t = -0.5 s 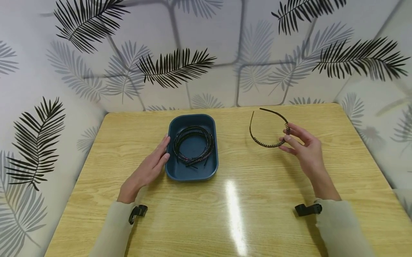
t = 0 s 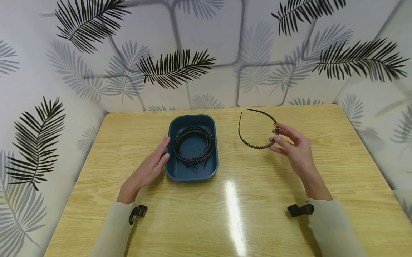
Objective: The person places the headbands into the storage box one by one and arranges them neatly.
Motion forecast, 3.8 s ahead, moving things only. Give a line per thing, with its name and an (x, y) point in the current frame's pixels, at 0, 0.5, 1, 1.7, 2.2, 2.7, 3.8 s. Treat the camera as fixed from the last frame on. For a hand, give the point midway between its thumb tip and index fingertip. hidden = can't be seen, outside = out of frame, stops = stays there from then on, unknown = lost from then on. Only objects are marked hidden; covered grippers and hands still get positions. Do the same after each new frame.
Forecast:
black toothed headband: (260, 147) (243, 151) (232, 154) (218, 155) (208, 155) (198, 156) (195, 158)
right hand: (271, 131) (255, 134) (244, 135) (229, 135) (220, 134) (211, 136) (205, 138)

